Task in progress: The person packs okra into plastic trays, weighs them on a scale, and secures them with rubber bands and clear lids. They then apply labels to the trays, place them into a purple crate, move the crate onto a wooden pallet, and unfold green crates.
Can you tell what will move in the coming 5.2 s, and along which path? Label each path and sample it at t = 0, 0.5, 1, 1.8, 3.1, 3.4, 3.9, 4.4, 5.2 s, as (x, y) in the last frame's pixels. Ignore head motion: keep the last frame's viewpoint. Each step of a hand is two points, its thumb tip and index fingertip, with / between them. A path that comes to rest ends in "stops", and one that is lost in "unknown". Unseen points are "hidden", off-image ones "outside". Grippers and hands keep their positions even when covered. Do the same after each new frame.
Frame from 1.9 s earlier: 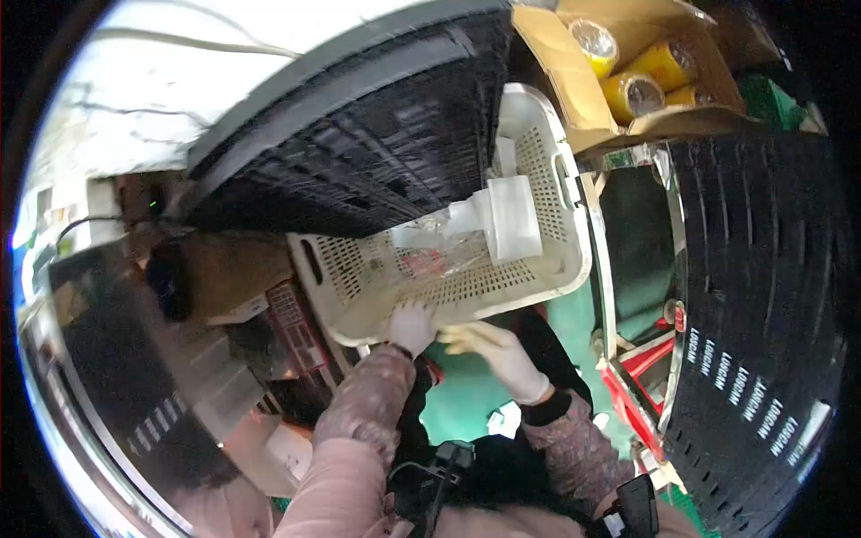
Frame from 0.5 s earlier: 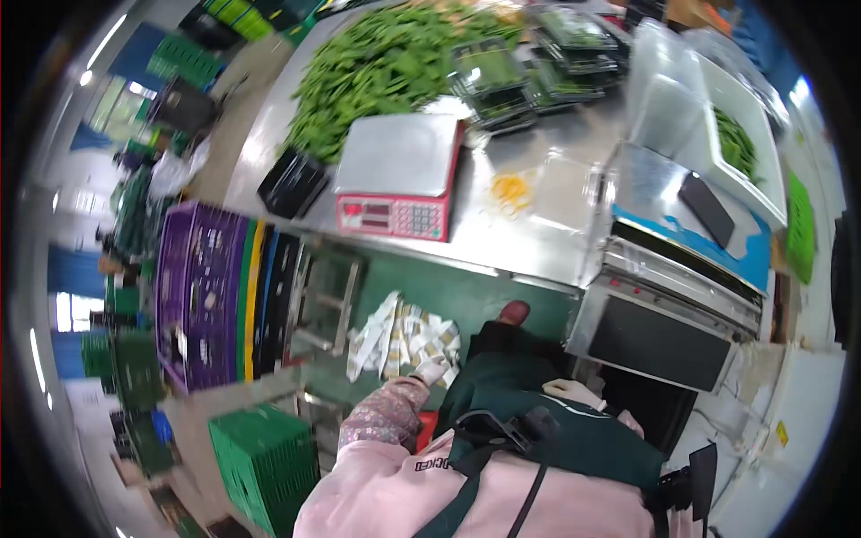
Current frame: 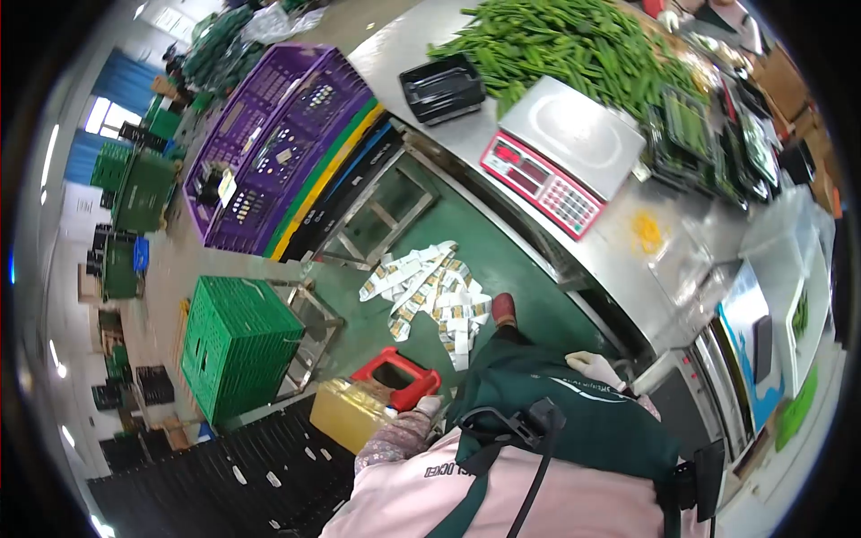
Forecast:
lidded okra tray: (683, 124) (683, 124) (683, 124) (683, 124) (617, 77) (591, 67) (524, 56) (390, 54) (187, 132)
lidded okra tray: (673, 153) (673, 153) (673, 153) (673, 153) (674, 149) (677, 139) (602, 69) (463, 36) (277, 39)
left hand: (445, 394)/(446, 398) (404, 306)/(404, 305) (414, 371)/(413, 372) (471, 85)/(481, 82) (601, 64)/(602, 65) (572, 57)/(575, 59) (497, 52)/(503, 55) (362, 66)/(371, 66) (172, 149)/(183, 143)
right hand: (570, 361)/(569, 358) (529, 280)/(529, 279) (494, 208)/(493, 212) (631, 128)/(633, 131) (688, 155)/(687, 169) (692, 150)/(688, 150) (614, 84)/(618, 80) (481, 47)/(483, 42) (298, 14)/(295, 22)

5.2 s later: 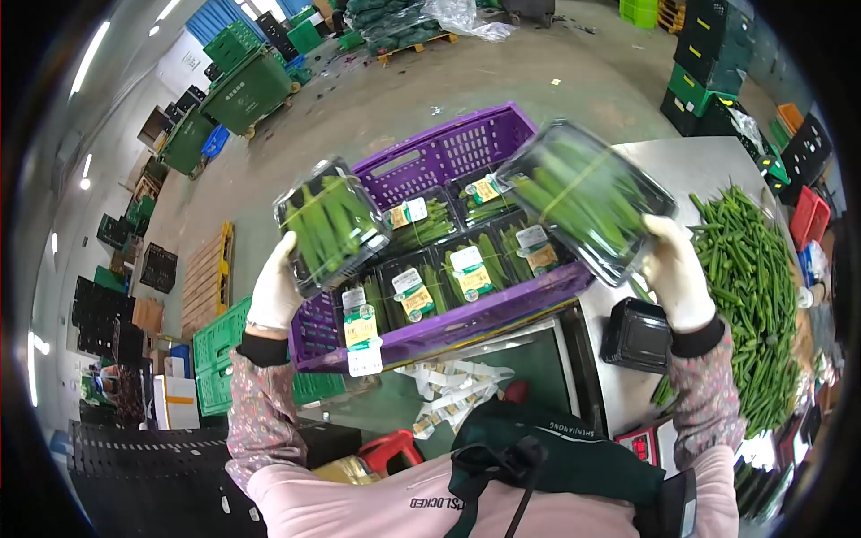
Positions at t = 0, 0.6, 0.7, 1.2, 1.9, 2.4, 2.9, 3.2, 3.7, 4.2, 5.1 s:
lidded okra tray: (332, 226) (391, 223) (400, 221) (483, 182) hidden hidden hidden hidden hidden (403, 205) (403, 205)
lidded okra tray: (585, 199) (484, 179) stops
lidded okra tray: hidden hidden hidden hidden hidden (770, 500) (753, 447) (746, 431) (612, 270) (434, 256) (471, 259)
lidded okra tray: (723, 472) (723, 472) (723, 472) (723, 472) (723, 472) (723, 472) (723, 472) (733, 471) (758, 363) (534, 200) (527, 224)
left hand: (292, 236)/(316, 227) (374, 201)/(375, 201) (389, 201)/(390, 201) (412, 235)/(436, 189) (741, 381)/(752, 372) (753, 475)/(750, 466) (753, 434)/(751, 431) (745, 408)/(740, 408) (546, 224)/(563, 224) (405, 254)/(406, 245) (470, 209)/(462, 190)
right hand: (656, 218)/(636, 214) (488, 135)/(492, 117) (487, 158)/(487, 135) (644, 286)/(648, 269) (764, 513)/(754, 514) (755, 515)/(754, 511) (718, 502)/(705, 506) (728, 497)/(730, 493) (784, 405)/(778, 383) (560, 197)/(557, 200) (725, 335)/(727, 320)

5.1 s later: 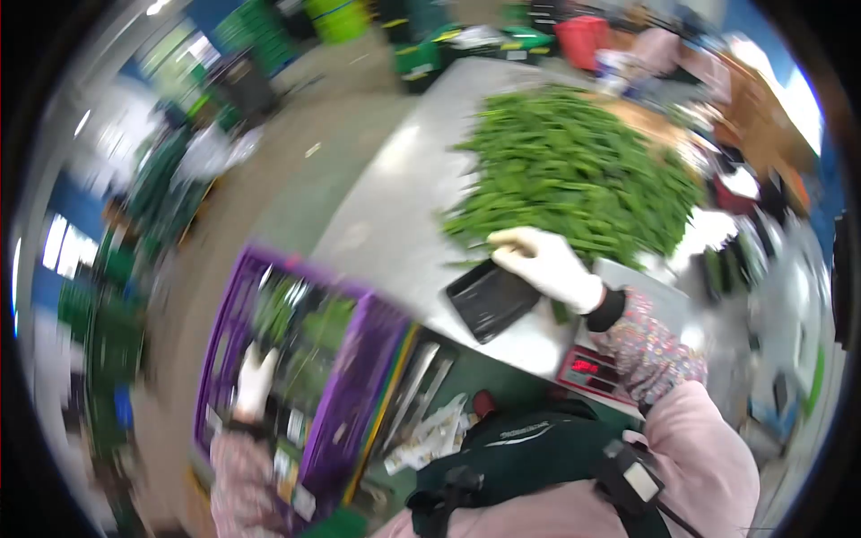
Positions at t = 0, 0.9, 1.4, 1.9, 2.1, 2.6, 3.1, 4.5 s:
lidded okra tray: hidden (750, 247) (682, 253) (611, 266) (517, 279) (176, 480) (210, 525) (261, 479)
lidded okra tray: hidden hidden (741, 260) (724, 267) (722, 255) (451, 206) (262, 420) (285, 434)
product label sticker: (295, 487) (295, 487) (295, 487) (295, 487) (295, 487) (295, 487) (295, 487) (262, 299)
left hand: (272, 352)/(262, 341) (697, 262)/(690, 261) (668, 242)/(671, 253) (585, 266)/(584, 266) (474, 295)/(473, 283) (159, 498)/(162, 485) outside/(197, 531) (245, 479)/(223, 481)
right hand: (501, 259)/(498, 241) (746, 272)/(745, 265) (750, 271)/(756, 271) (735, 292)/(733, 275) (733, 277)/(730, 256) (492, 201)/(475, 207) (262, 422)/(282, 415) (264, 302)/(267, 296)

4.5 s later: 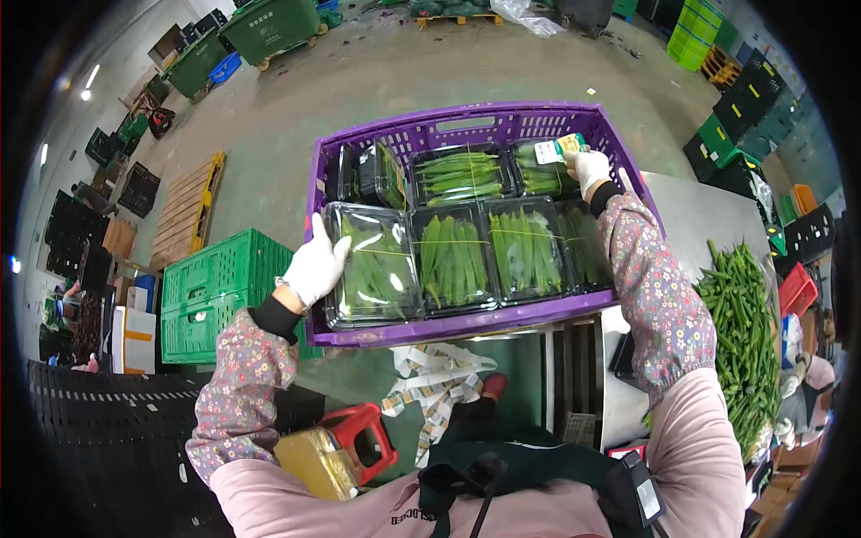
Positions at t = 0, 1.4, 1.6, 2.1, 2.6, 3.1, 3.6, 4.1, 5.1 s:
long strip of labels: (437, 383) (437, 383) (437, 383) (437, 383) (437, 383) (437, 383) (437, 383) (427, 395) (436, 420)
left hand: (347, 240)/(309, 210) (353, 439)/(341, 426) (417, 477)/(404, 466) (467, 478)/(455, 462) (463, 470)/(451, 458) (473, 454)/(467, 445) (456, 440)/(449, 432) (450, 435)/(442, 427) (452, 440)/(453, 435)
right hand: (561, 153)/(565, 153) (583, 292)/(583, 265) (583, 299)/(578, 286) (587, 307)/(587, 302) (584, 307)/(583, 292) (479, 438)/(484, 435) (435, 390)/(440, 386) (441, 398)/(438, 390) (428, 448)/(427, 446)

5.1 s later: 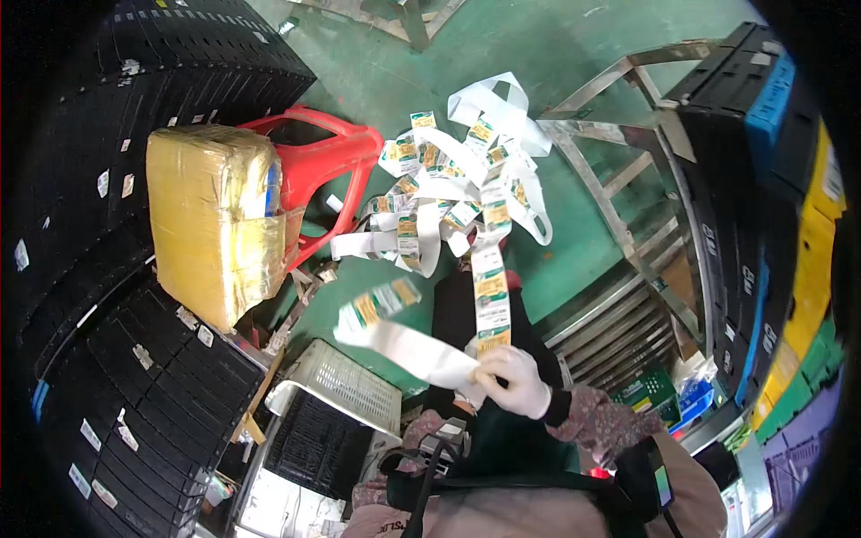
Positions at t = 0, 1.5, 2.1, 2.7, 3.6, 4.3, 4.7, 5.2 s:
long strip of labels: (478, 269) (695, 514) hidden outside (742, 494) (759, 478) hidden hidden

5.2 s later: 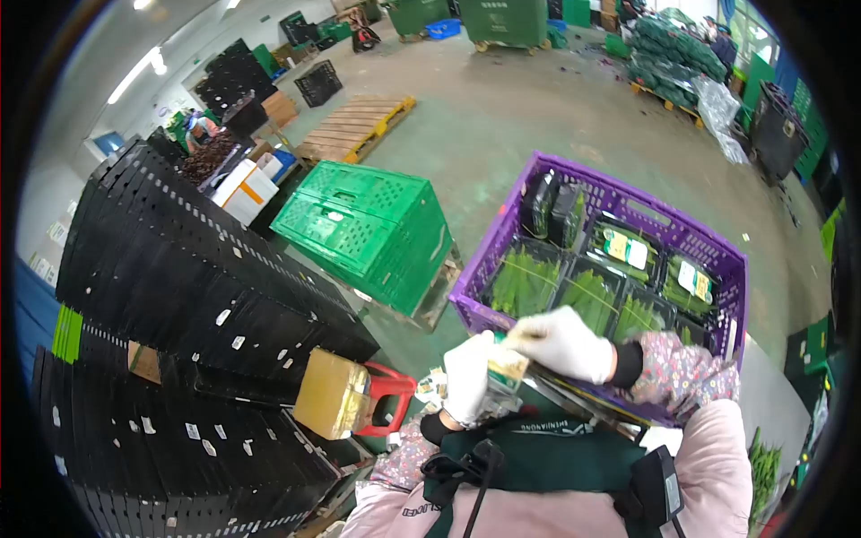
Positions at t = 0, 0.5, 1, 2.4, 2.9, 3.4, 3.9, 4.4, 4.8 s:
long strip of labels: (499, 374) (467, 356) (486, 343) (535, 355) (572, 355) (561, 374) (573, 382) (576, 365) (570, 367)
product label sticker: (506, 363) (520, 275) (528, 274) stops
product label sticker: hidden (473, 338) (496, 330) (602, 300) stops
product label sticker: hidden hidden hidden (529, 351) (613, 304) (640, 338) stops
product label sticker: hidden hidden hidden hidden hidden (564, 374) (576, 380) (701, 340) (688, 362)
left hand: (491, 344)/(499, 345) (454, 367)/(456, 369) (474, 356)/(473, 346) (532, 364)/(525, 304) (558, 357)/(556, 356) (565, 366)/(568, 335) (567, 364)/(570, 360) (554, 376)/(550, 376) (543, 378)/(538, 378)
right hand: (517, 342)/(516, 333) (523, 275)/(539, 256) (510, 315)/(502, 291) (552, 336)/(552, 316) (638, 295)/(641, 295) (646, 321)/(667, 289) (592, 368)/(594, 347) (703, 328)/(712, 321) (688, 362)/(702, 335)

